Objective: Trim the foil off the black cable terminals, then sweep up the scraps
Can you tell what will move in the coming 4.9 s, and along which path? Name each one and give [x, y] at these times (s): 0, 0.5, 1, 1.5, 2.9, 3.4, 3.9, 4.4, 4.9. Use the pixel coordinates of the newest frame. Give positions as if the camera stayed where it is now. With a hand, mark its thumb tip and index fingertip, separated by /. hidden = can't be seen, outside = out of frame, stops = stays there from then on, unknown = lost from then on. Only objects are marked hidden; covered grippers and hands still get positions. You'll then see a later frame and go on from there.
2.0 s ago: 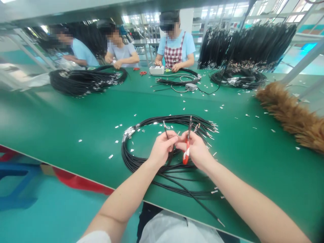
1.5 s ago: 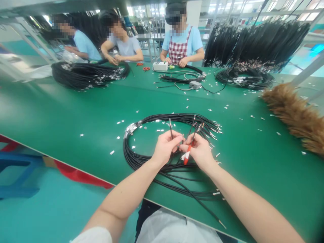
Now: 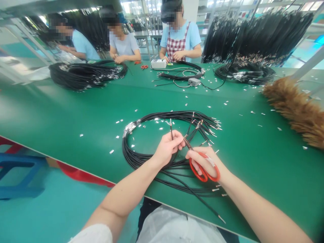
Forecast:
red-handled scissors: [198, 161] [222, 136] [215, 137] [209, 136] [207, 150] [214, 141] [213, 154] [209, 153] [225, 155]
left hand: [184, 137]/[181, 141] [191, 136]/[187, 133] [202, 141]/[198, 145] [196, 140]/[192, 142] [193, 139]/[191, 141] [199, 141]/[195, 144] [208, 156]/[208, 154] [203, 156]/[206, 155] [212, 157]/[209, 158]
right hand: [187, 152]/[188, 162] [206, 138]/[211, 127] [201, 134]/[206, 127] [197, 133]/[202, 128] [196, 149]/[201, 144] [210, 143]/[204, 141] [215, 158]/[211, 160] [213, 157]/[209, 160] [212, 156]/[215, 152]

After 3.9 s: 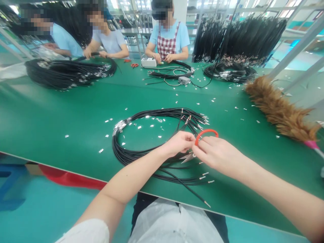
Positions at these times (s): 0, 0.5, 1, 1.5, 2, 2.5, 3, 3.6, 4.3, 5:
red-handled scissors: [199, 146] [196, 145] [210, 146] [202, 138] [190, 130] [189, 132] [208, 137] [203, 145] [235, 144] [197, 164]
left hand: [196, 147]/[195, 146] [192, 149]/[194, 148] [198, 148]/[196, 149] [197, 140]/[193, 143] [181, 125]/[180, 125] [181, 124]/[180, 127] [183, 125]/[180, 129] [185, 130]/[181, 133] [184, 170]/[184, 144] [178, 147]/[176, 148]
right hand: [201, 149]/[198, 151] [199, 149]/[197, 152] [199, 147]/[202, 144] [200, 138]/[196, 138] [178, 130]/[184, 124] [177, 129]/[185, 126] [196, 130]/[197, 138] [192, 138]/[192, 149] [223, 137]/[225, 136] [196, 169]/[191, 165]

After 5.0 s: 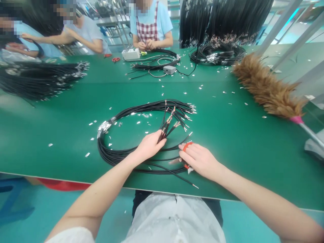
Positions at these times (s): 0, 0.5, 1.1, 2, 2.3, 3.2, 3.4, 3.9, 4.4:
red-handled scissors: [185, 155] [183, 147] [203, 133] [188, 115] [182, 118] [178, 122] [180, 122] [187, 133] [186, 135]
looped bundle of black cables: [120, 155] [129, 152] [122, 154] [119, 153] stops
left hand: [165, 140]/[164, 141] [144, 112]/[143, 114] [189, 175]/[186, 145] [173, 124]/[170, 129] [174, 125]/[169, 126] [172, 128]/[169, 128] [171, 128]/[170, 131] [170, 127]/[167, 127] [171, 130]/[168, 130]
right hand: [184, 159]/[179, 156] [183, 149]/[178, 146] [200, 131]/[199, 123] [179, 113]/[183, 108] [173, 116]/[180, 112] [168, 122]/[174, 118] [169, 121]/[176, 118] [176, 137]/[183, 132] [174, 139]/[182, 135]

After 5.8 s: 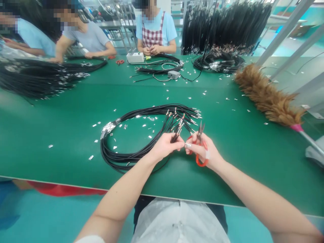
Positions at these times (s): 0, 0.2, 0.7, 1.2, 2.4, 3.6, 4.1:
red-handled scissors: [200, 144] [195, 145] [200, 136] [193, 134] [198, 131] [189, 149] [188, 128]
left hand: [185, 144]/[182, 146] [185, 143]/[182, 145] [182, 137]/[179, 139] [179, 133]/[176, 134] [175, 131]/[172, 135] [174, 132]/[172, 135] [180, 133]/[178, 135]
right hand: [188, 144]/[196, 140] [191, 143]/[191, 147] [188, 133]/[194, 130] [181, 129]/[189, 127] [186, 128]/[188, 129] [181, 141]/[181, 152] [179, 125]/[184, 118]

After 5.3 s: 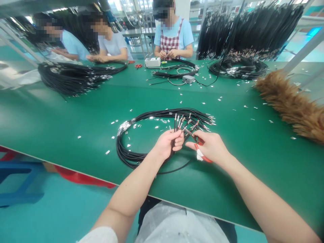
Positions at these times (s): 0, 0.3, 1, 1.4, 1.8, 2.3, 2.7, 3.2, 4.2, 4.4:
red-handled scissors: [199, 144] [198, 145] [194, 141] [191, 148] [205, 149] [200, 143] [194, 137] [197, 142] [195, 157] [197, 157]
left hand: [184, 131]/[181, 137] [184, 132]/[182, 138] [190, 141]/[182, 144] [191, 150]/[187, 149] [194, 146]/[190, 147] [186, 134]/[185, 134] [178, 127]/[179, 127] [182, 130]/[181, 134] [184, 132]/[183, 135] [185, 132]/[184, 135]
right hand: [186, 144]/[193, 141] [186, 144]/[193, 142] [191, 143]/[192, 146] [197, 149]/[194, 153] [195, 148]/[201, 142] [186, 140]/[196, 137] [181, 135]/[191, 132] [185, 143]/[191, 137] [189, 149]/[183, 153] [191, 150]/[184, 154]

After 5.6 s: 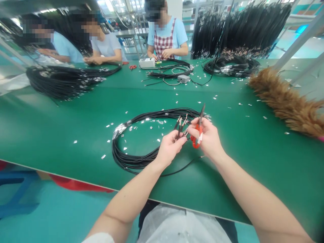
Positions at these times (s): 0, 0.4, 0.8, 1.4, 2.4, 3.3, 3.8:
red-handled scissors: [198, 131] [193, 137] [199, 134] [199, 142] [193, 141] [203, 154] [204, 147]
left hand: [187, 137]/[183, 140] [184, 134]/[182, 139] [187, 138]/[182, 137] [181, 132]/[180, 135] [189, 140]/[185, 142] [193, 150]/[190, 151] [193, 146]/[188, 147]
right hand: [188, 128]/[193, 124] [187, 133]/[190, 128] [189, 132]/[194, 128] [188, 144]/[193, 138] [194, 143]/[189, 144] [194, 150]/[199, 148] [197, 142]/[200, 141]

